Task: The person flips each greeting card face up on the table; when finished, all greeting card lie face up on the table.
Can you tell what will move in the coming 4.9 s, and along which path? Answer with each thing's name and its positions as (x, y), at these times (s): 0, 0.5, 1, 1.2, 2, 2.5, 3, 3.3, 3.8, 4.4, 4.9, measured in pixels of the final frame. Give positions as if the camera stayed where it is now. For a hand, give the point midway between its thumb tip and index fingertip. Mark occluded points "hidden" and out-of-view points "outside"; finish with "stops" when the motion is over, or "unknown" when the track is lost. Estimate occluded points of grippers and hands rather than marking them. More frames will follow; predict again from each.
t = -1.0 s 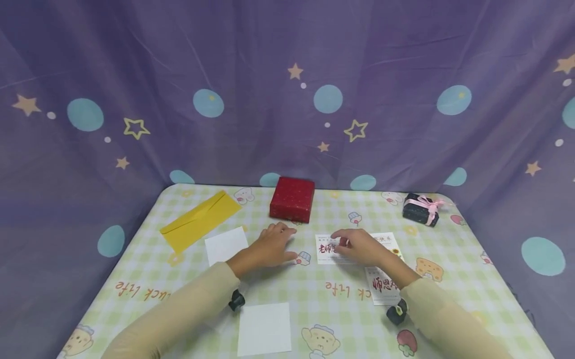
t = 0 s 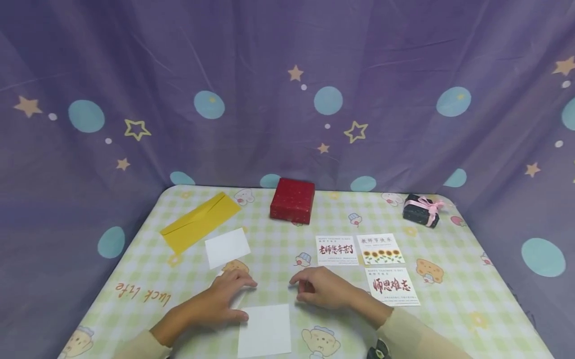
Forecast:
greeting card with plum blossoms: (265, 330) (265, 330) (265, 330) (265, 330) (265, 327) (270, 321) stops
left hand: (248, 300) (244, 315) (245, 318) (245, 319) (246, 317) (248, 310) (248, 309) (247, 309) (248, 313) (247, 314) (249, 308)
right hand: (286, 292) (280, 307) (277, 314) (279, 315) (276, 317) (275, 314) (277, 314) (277, 315) (278, 313) (281, 312) (280, 308)

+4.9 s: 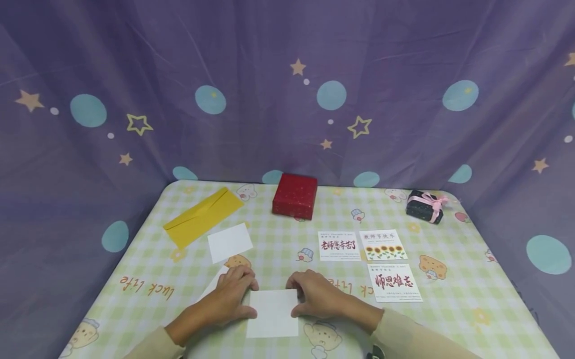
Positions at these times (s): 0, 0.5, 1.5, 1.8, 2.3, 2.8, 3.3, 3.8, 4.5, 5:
greeting card with plum blossoms: (273, 313) (273, 313) (273, 289) (274, 284) (275, 286) (279, 282) (292, 277) (312, 274) (335, 278) (343, 281)
left hand: (251, 303) (248, 302) (250, 285) (250, 283) (250, 283) (254, 280) (270, 285) (286, 278) (309, 279) (318, 287)
right hand: (282, 303) (282, 302) (287, 284) (288, 280) (285, 283) (294, 278) (304, 267) (319, 260) (341, 261) (348, 264)

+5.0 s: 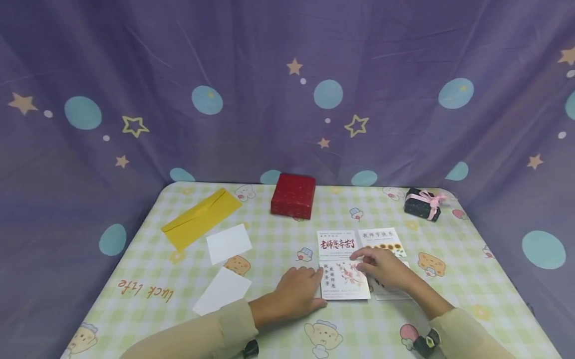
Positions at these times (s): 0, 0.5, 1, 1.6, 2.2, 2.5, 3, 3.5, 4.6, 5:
left hand: (318, 287) (319, 290) (319, 288) (316, 287) (275, 262) (246, 250) (211, 241) (203, 246) stops
right hand: (347, 263) (347, 265) (346, 266) (347, 267) (328, 246) (306, 240) (271, 233) (243, 229) (236, 232) (236, 233)

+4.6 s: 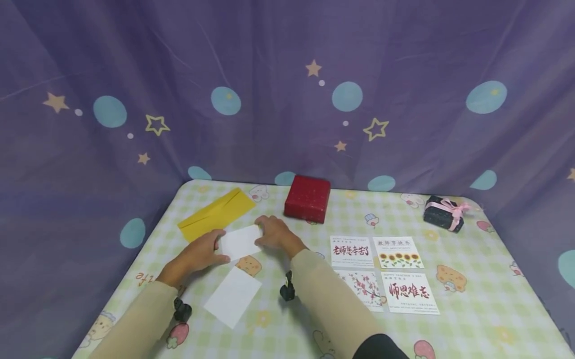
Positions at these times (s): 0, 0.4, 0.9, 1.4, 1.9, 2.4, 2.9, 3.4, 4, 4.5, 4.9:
greeting card with red calligraphy 桃李满天下: (241, 242) (240, 242) (242, 242) (240, 241) (240, 241) (239, 239) (243, 237) (244, 241) (244, 242) (258, 240) (274, 241)
left hand: (221, 245) (220, 244) (220, 244) (218, 243) (217, 239) (217, 236) (219, 240) (220, 240) (217, 238) (231, 235) (249, 241)
right hand: (249, 232) (249, 233) (249, 232) (249, 230) (250, 228) (252, 220) (255, 230) (252, 234) (256, 235) (269, 229) (284, 229)

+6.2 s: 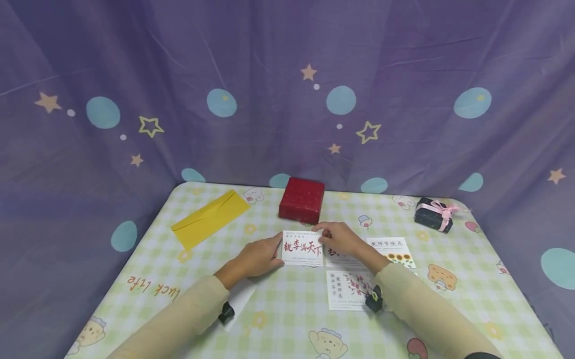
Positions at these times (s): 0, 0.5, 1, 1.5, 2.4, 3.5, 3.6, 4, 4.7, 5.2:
left hand: (276, 247) (275, 248) (275, 249) (277, 251) (233, 252) (210, 292) (211, 293) (211, 295) stops
right hand: (308, 235) (307, 237) (307, 237) (307, 238) (292, 241) (229, 277) stops

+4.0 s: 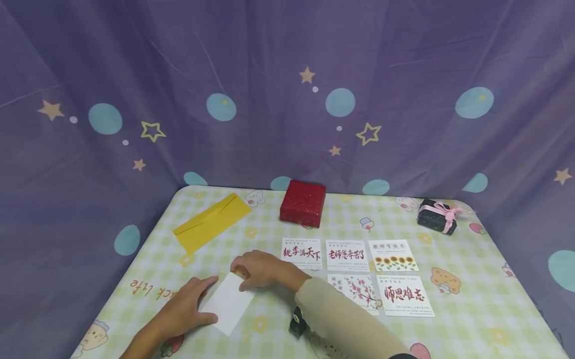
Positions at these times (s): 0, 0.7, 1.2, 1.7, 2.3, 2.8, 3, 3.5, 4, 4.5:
greeting card with pink carnations: (228, 303) (228, 305) (231, 300) (232, 301) (235, 296) (230, 287) (228, 279) (230, 279) (239, 275) (262, 279)
left hand: (212, 298) (214, 300) (212, 301) (210, 298) (212, 292) (210, 283) (208, 279) (210, 279) (216, 272) (236, 280)
right hand: (230, 280) (229, 280) (231, 280) (233, 278) (235, 275) (240, 259) (242, 260) (245, 270) (250, 259) (268, 259)

